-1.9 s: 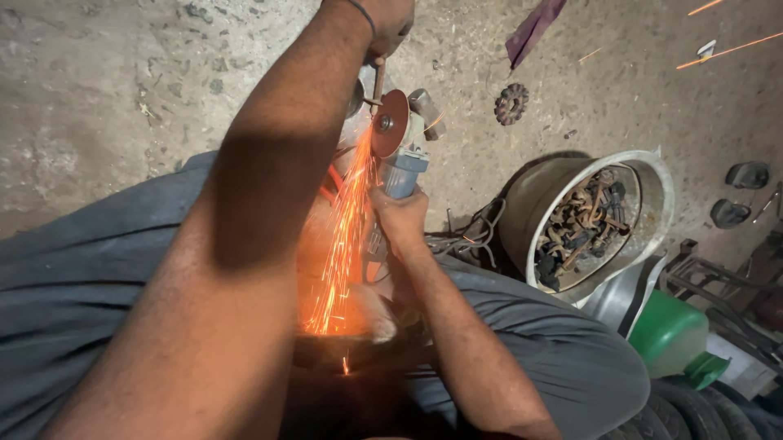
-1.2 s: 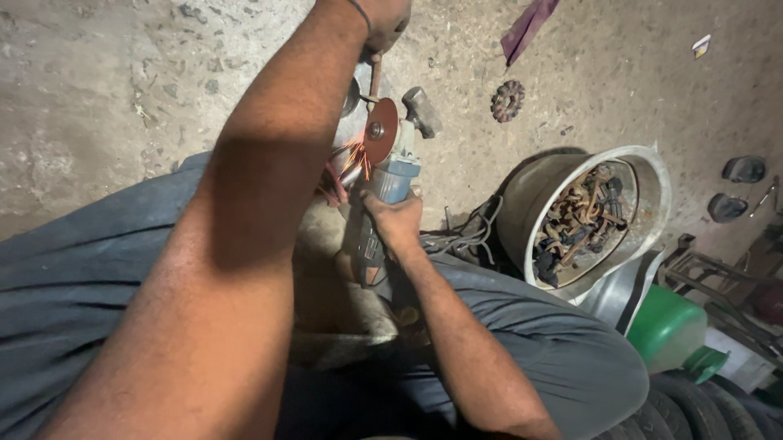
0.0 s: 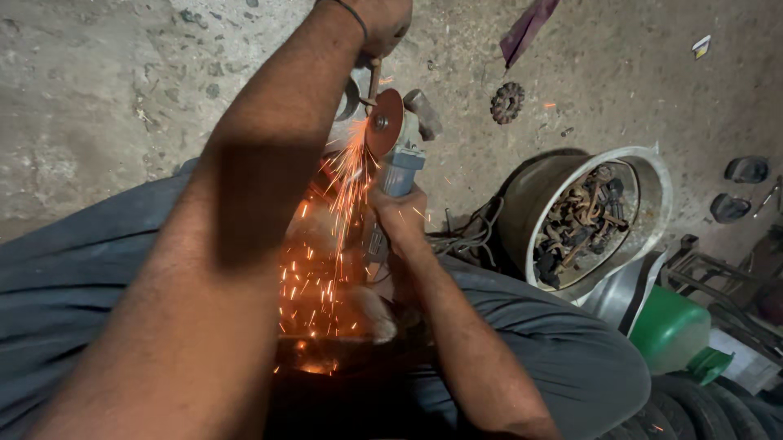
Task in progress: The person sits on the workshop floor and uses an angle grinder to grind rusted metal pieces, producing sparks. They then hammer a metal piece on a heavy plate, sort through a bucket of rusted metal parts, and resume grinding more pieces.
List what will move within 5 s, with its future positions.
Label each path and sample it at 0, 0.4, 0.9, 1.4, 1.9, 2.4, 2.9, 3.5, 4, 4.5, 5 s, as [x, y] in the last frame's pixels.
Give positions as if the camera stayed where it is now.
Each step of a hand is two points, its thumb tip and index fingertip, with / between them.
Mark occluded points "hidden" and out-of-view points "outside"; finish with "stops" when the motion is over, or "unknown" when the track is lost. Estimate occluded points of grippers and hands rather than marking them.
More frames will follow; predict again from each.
angle grinder with red disc: [395, 178] [398, 174] [400, 164] [447, 165] [452, 171] [501, 187] [510, 192] [535, 139] stops
bent rusty metal rod with fitting: hidden hidden hidden [370, 77] [370, 72] [378, 72] [378, 72] [378, 72] [378, 72] [379, 87] [379, 90]
right hand: [371, 187]/[376, 188] [370, 181]/[376, 183] [372, 171]/[379, 170] [426, 164]/[428, 160] [428, 169]/[426, 169] [479, 162]/[477, 164] [487, 165]/[476, 168] [502, 126]/[511, 140] [505, 133]/[520, 144] [498, 141]/[536, 151] [380, 148]/[385, 124]

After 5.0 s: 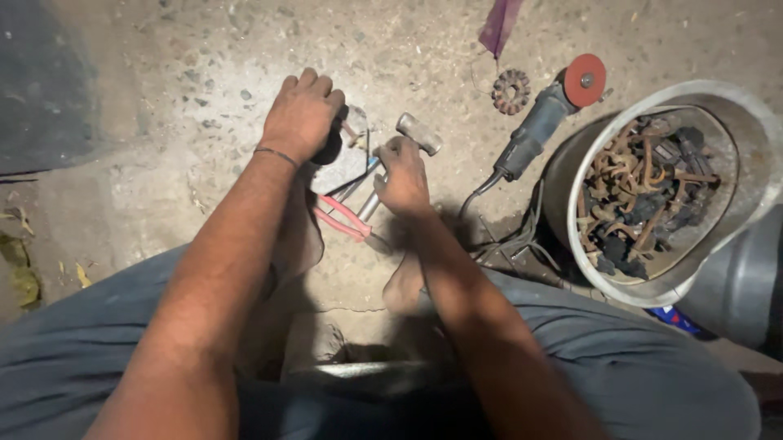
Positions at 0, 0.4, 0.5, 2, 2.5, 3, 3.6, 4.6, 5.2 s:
bent rusty metal rod with fitting: [346, 126] [344, 115] [348, 116] hidden [342, 127] [339, 127] [335, 125] [326, 125] [334, 137]
steel hammer: [414, 139] [406, 152] [407, 151] [377, 128] [382, 128] [382, 124] [396, 118] [394, 130] [421, 159]
left hand: [337, 111]/[337, 105] [339, 116]/[336, 106] [343, 118]/[340, 110] [341, 104]/[343, 103] [344, 102]/[345, 101] [344, 104]/[344, 102] [340, 103]/[340, 103] [329, 118]/[326, 110] [332, 134]/[327, 124]
right hand: [380, 174]/[377, 152] [378, 168]/[405, 173] [378, 165]/[400, 172] [366, 157]/[381, 165] [367, 155]/[379, 163] [367, 154]/[377, 162] [376, 147]/[389, 156] [376, 156]/[381, 165] [406, 168]/[416, 188]

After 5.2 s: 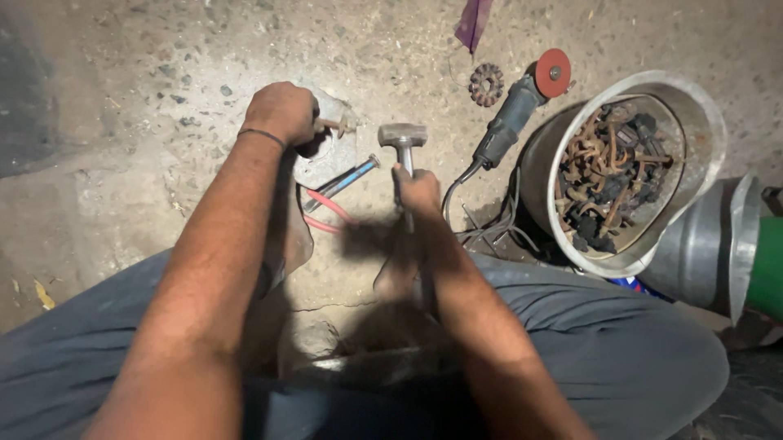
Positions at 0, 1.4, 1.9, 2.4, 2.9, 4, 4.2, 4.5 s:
bent rusty metal rod with fitting: [330, 123] [389, 160] [404, 153] [430, 142] [430, 142] [359, 51] [381, 90] [367, 126]
blue steel chisel: [347, 180] [357, 187] [357, 83] [292, 74] [270, 72] [385, 131] stops
left hand: [318, 126]/[311, 116] [348, 118]/[353, 100] [400, 93]/[390, 85] [329, 68]/[317, 70] [295, 54]/[281, 72] [310, 72]/[300, 59] [319, 95]/[311, 87] [314, 134]/[311, 121]
right hand: [390, 159]/[400, 178] [371, 174]/[379, 162] [451, 83]/[461, 73] [399, 167]/[416, 158] [351, 107]/[359, 87] [374, 141]/[375, 155] stops

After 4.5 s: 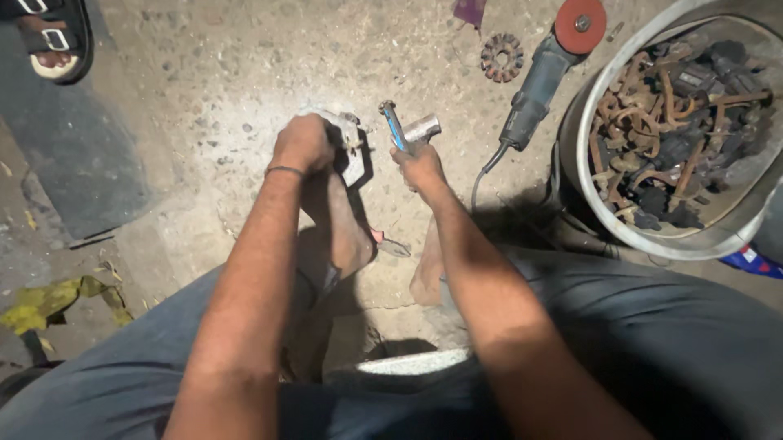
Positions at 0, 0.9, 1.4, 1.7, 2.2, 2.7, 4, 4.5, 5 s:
steel hammer: [422, 131] [422, 131] [422, 131] [422, 131] [422, 131] [428, 144] [427, 58] [418, 65] [419, 59]
blue steel chisel: [398, 132] [399, 132] [402, 131] [408, 113] [311, 75] [342, 90] [374, 91] [368, 87] [361, 87]
left hand: [328, 148]/[325, 136] [336, 140]/[334, 128] [331, 140]/[331, 129] [337, 127]/[333, 116] [323, 93]/[320, 85] [348, 110]/[337, 98] [369, 119]/[357, 103] [367, 115]/[355, 100] [363, 116]/[348, 102]
right hand: [387, 145]/[393, 155] [389, 149]/[397, 158] [389, 146]/[396, 159] [389, 128]/[394, 142] [398, 111]/[412, 100] [422, 164]/[438, 163] [411, 84]/[421, 108] [398, 108]/[412, 128] [391, 97]/[404, 105]

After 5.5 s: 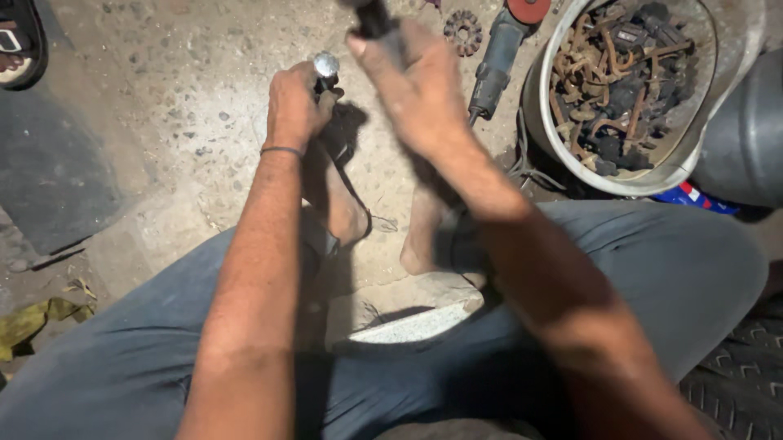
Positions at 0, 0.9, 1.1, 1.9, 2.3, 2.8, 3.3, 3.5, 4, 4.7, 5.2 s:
steel hammer: [372, 15] [353, 67] outside [394, 11] [381, 73] [387, 134] [393, 130] [396, 136] [396, 129] stops
blue steel chisel: [325, 73] [324, 74] [329, 74] [330, 73] [299, 70] [335, 35] stops
left hand: [336, 92]/[320, 81] [332, 93]/[321, 82] [334, 91]/[325, 72] [336, 89]/[329, 66] [315, 79]/[306, 67] [282, 63]/[281, 51] [158, 48]/[154, 41] [197, 36]/[187, 28] [281, 42]/[271, 39] [307, 140]/[298, 131] [311, 126]/[305, 123]
right hand: [360, 47]/[377, 68] [345, 99]/[362, 106] [361, 57]/[379, 73] [366, 57]/[379, 74] [380, 115]/[391, 120] [403, 170]/[416, 165] [405, 174]/[419, 174] [403, 175]/[425, 175] [403, 168]/[417, 170] stops

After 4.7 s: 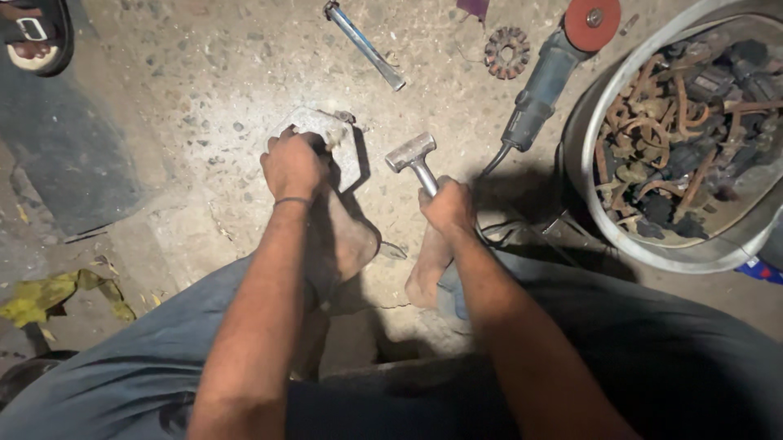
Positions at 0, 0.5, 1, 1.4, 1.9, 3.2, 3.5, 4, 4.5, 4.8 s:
bent rusty metal rod with fitting: [330, 143] [332, 130] [331, 124] [328, 117] [338, 128] stops
steel hammer: [418, 166] [419, 166] [421, 165] [421, 165] [423, 165] [381, 112] [364, 150] [361, 152] [370, 124] [402, 134]
left hand: [324, 156]/[317, 145] [330, 143]/[324, 137] [324, 133]/[322, 134] [320, 124]/[318, 130] [329, 132]/[326, 139] [324, 141]/[315, 143] [322, 141]/[317, 142] [321, 139]/[316, 139] [326, 139]/[316, 141] [326, 132]/[318, 137]
right hand: [420, 191]/[435, 192] [421, 190]/[435, 193] [422, 189]/[439, 191] [424, 189]/[439, 193] [424, 188]/[439, 191] [377, 139]/[384, 163] [359, 156]/[372, 176] [361, 152]/[369, 169] [358, 147]/[369, 168] [392, 152]/[397, 178]

